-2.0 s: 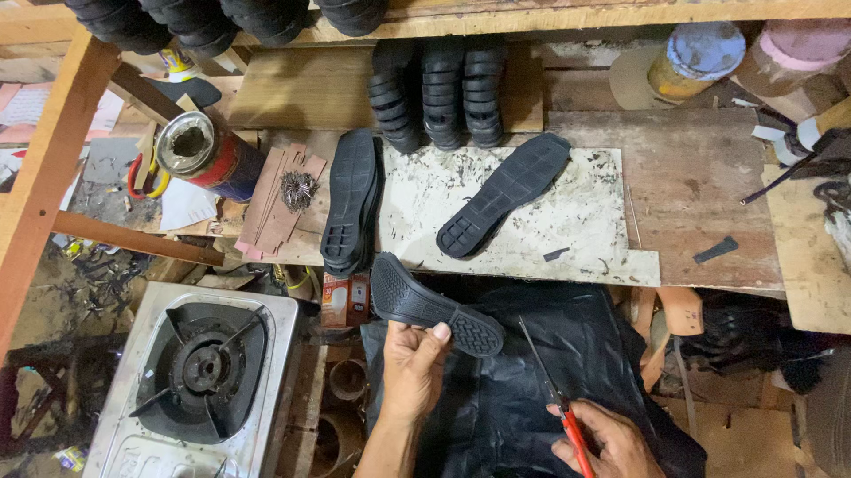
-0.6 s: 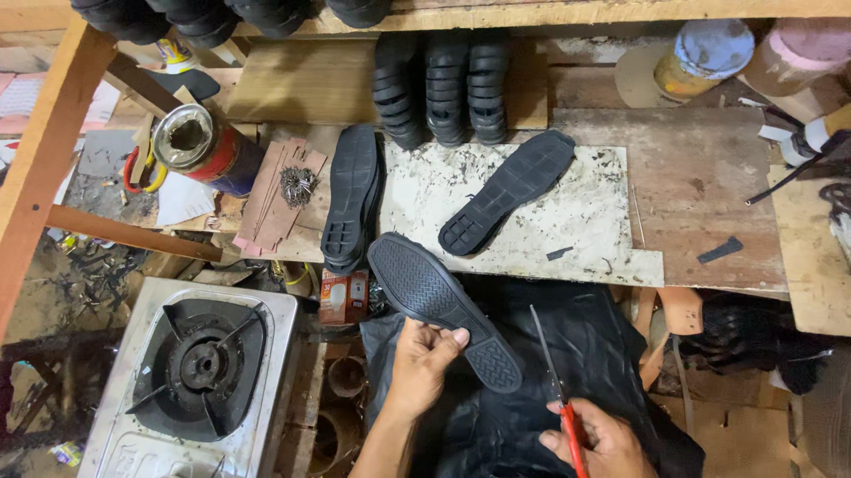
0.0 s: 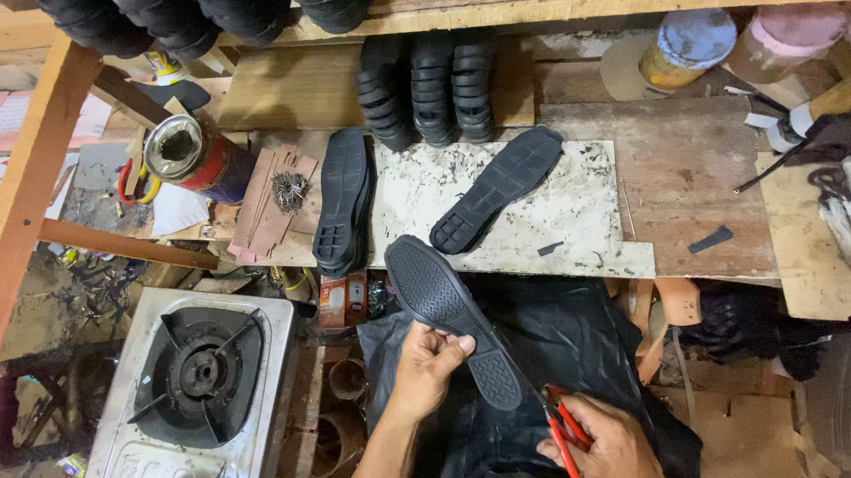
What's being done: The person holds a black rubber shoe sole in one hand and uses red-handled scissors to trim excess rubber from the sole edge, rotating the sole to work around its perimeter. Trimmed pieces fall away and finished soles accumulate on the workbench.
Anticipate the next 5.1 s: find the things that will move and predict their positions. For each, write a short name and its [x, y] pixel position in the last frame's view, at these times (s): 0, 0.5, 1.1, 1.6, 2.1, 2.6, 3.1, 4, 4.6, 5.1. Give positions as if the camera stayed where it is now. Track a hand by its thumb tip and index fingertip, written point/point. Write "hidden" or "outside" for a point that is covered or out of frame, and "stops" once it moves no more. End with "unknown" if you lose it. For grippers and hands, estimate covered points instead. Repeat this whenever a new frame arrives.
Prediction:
red-handled scissors: [551, 413] [552, 408] [548, 420] [548, 418] [549, 418] [549, 417] [561, 403] [550, 393] stops
black rubber shoe sole: [455, 319] [466, 329] [475, 345] [486, 359] [486, 361] [486, 361] [492, 357] [487, 345] [488, 353] [493, 361]
left hand: [470, 343]/[460, 303] [457, 341]/[459, 306] [482, 362]/[476, 325] [495, 375]/[489, 330] [495, 377]/[491, 338] [493, 378]/[489, 339] [505, 375]/[501, 343] [481, 353]/[470, 312] [483, 367]/[479, 324] [483, 364]/[489, 333]
right hand: [539, 445]/[551, 389] [547, 438]/[551, 405] [542, 436]/[546, 402] [549, 435]/[545, 392] [545, 427]/[545, 396] [549, 427]/[547, 393] [549, 447]/[553, 418] [532, 433]/[555, 373] [536, 439]/[550, 373] [542, 435]/[555, 375]

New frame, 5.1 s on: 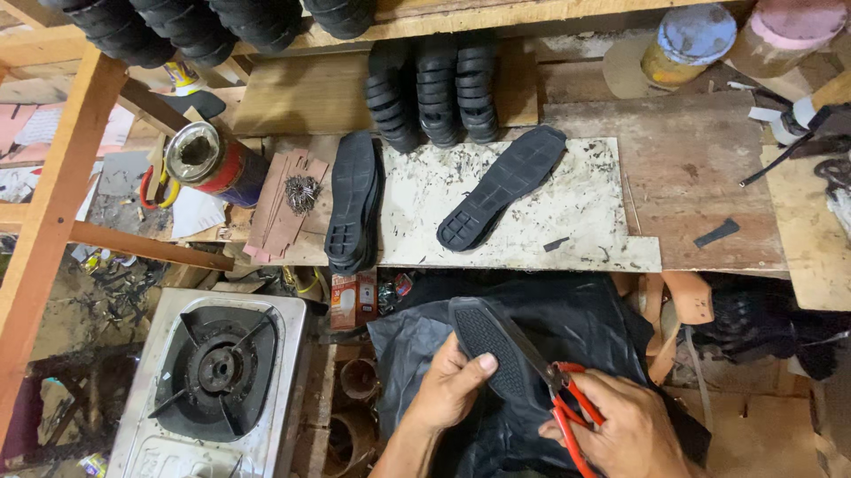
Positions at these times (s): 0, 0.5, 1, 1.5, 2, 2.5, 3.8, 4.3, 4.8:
red-handled scissors: [556, 384] [562, 383] [573, 374] [565, 380] [579, 390] [588, 393] [604, 391] [632, 328] [595, 370]
black rubber shoe sole: [500, 356] [495, 357] [485, 354] [488, 363] [490, 369] [490, 372] [490, 377] [562, 404] [471, 348]
left hand: [491, 358]/[496, 329] [491, 364]/[499, 335] [472, 350]/[480, 329] [476, 360]/[485, 339] [478, 365]/[486, 351] [478, 371]/[485, 354] [473, 375]/[482, 360] [508, 448]/[520, 429] [471, 363]/[461, 315]
right hand: [550, 429]/[562, 370] [557, 424]/[568, 372] [565, 426]/[579, 363] [552, 435]/[567, 360] [574, 443]/[583, 375] [588, 450]/[592, 377] [601, 434]/[593, 389] [582, 376]/[586, 357] [559, 414]/[564, 379]

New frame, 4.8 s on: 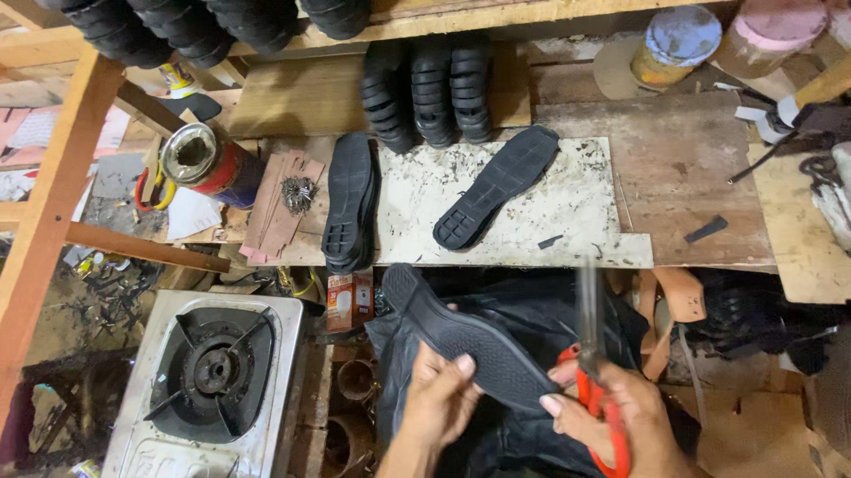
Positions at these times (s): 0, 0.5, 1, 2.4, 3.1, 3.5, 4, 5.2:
red-handled scissors: [590, 365] [567, 400] [568, 413] [566, 420] [570, 415] [572, 414] [552, 422] [554, 419]
black rubber shoe sole: [468, 345] [429, 329] [429, 335] [451, 356] [459, 365] [458, 352] [469, 368] [492, 379]
left hand: [467, 359]/[457, 312] [438, 343]/[423, 303] [438, 350]/[425, 312] [459, 383]/[458, 345] [465, 388]/[464, 348] [440, 368]/[453, 339] [465, 364]/[459, 329] [492, 382]/[488, 334]
right hand: [556, 410]/[560, 375] [567, 457]/[577, 391] [566, 459]/[577, 427] [571, 472]/[571, 416] [574, 473]/[574, 416] [575, 464]/[580, 429] [551, 462]/[565, 439] [559, 450]/[545, 417]

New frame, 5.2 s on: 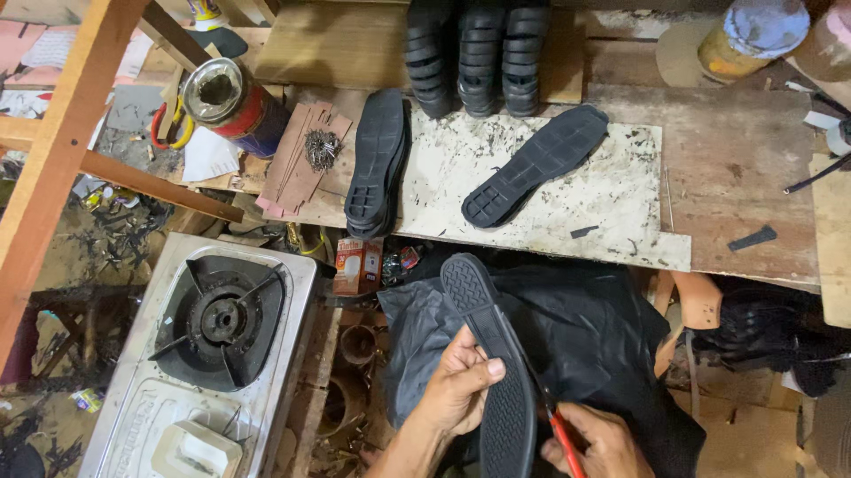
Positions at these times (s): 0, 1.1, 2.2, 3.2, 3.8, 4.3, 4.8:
red-handled scissors: [552, 410] [556, 400] [549, 412] [560, 400] [576, 410] [596, 426] [575, 398]
black rubber shoe sole: [500, 365] [492, 360] [469, 365] [482, 370] [503, 384] [499, 389] [488, 366]
left hand: [501, 368]/[502, 320] [459, 311]/[462, 293] [451, 322]/[459, 301] [473, 369]/[485, 342] [489, 388]/[504, 358] [477, 396]/[486, 366] [487, 357]/[473, 319]
right hand: [552, 441]/[542, 407] [548, 444]/[555, 433] [549, 453]/[544, 427] [548, 451]/[570, 389] [576, 462]/[590, 391] outside/[607, 430] [565, 447]/[579, 411]

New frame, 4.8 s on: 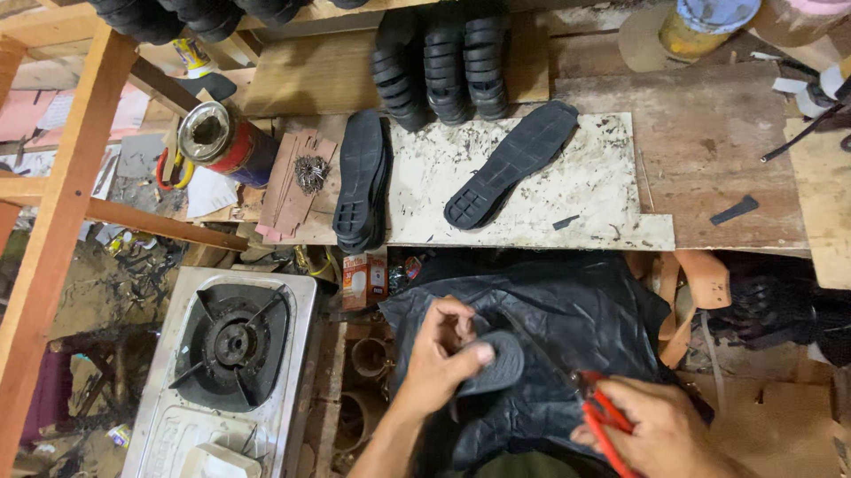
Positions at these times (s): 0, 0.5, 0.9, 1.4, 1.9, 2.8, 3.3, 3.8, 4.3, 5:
red-handled scissors: [584, 386] [553, 340] [559, 352] [551, 354] [553, 357] [590, 370] [594, 371] [605, 371] [620, 354] [580, 389]
black rubber shoe sole: [489, 362] [499, 356] [491, 372] [507, 366] [510, 370] [489, 389] [487, 405] [489, 419] [349, 232] [359, 167]
left hand: [487, 353]/[471, 318] [492, 329]/[503, 314] [456, 317]/[498, 313] [477, 337]/[500, 310] [480, 346]/[500, 322] [463, 351]/[499, 325] [467, 363]/[506, 346] [474, 377]/[515, 366] [342, 273]/[282, 255] [367, 206]/[340, 210]
right hand: [578, 436]/[589, 400] [541, 379]/[560, 358] [551, 387]/[574, 339] [535, 393]/[567, 345] [544, 398]/[564, 348] [603, 414]/[600, 361] [608, 420]/[621, 368] [638, 414]/[641, 369] [625, 388]/[629, 354] [580, 403]/[565, 378]

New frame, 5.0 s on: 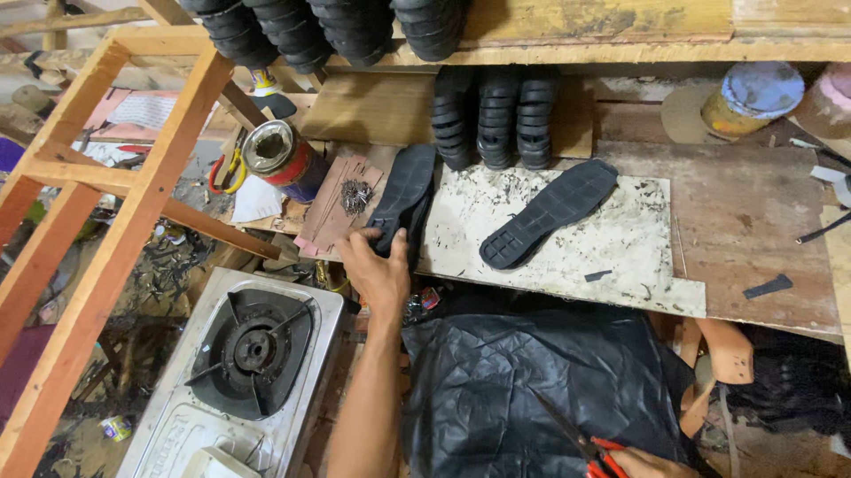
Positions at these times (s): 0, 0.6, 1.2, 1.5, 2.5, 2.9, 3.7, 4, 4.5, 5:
red-handled scissors: [589, 450] [581, 452] [591, 457] [597, 430] [573, 425] [589, 468] [586, 459] [572, 450] [569, 458] [559, 450]
black rubber shoe sole: [549, 212] [549, 212] [552, 210] [540, 292] [478, 344] [463, 346] [478, 355] [467, 347] [486, 359] [496, 384]
left hand: [401, 233]/[375, 234] [420, 259]/[389, 242] [519, 247]/[501, 227] [531, 362]/[549, 343] [490, 368]/[482, 324] [477, 388]/[474, 349] [480, 386]/[475, 334] [472, 365]/[472, 343] [477, 375]/[478, 345] [502, 394]/[501, 356]
right hand: [588, 465]/[575, 436] [576, 469]/[564, 445] [574, 463]/[573, 441] [583, 458]/[589, 447] [555, 477]/[585, 411] outside outside/[591, 469] outside/[577, 448] outside/[571, 464] outside/[556, 432]

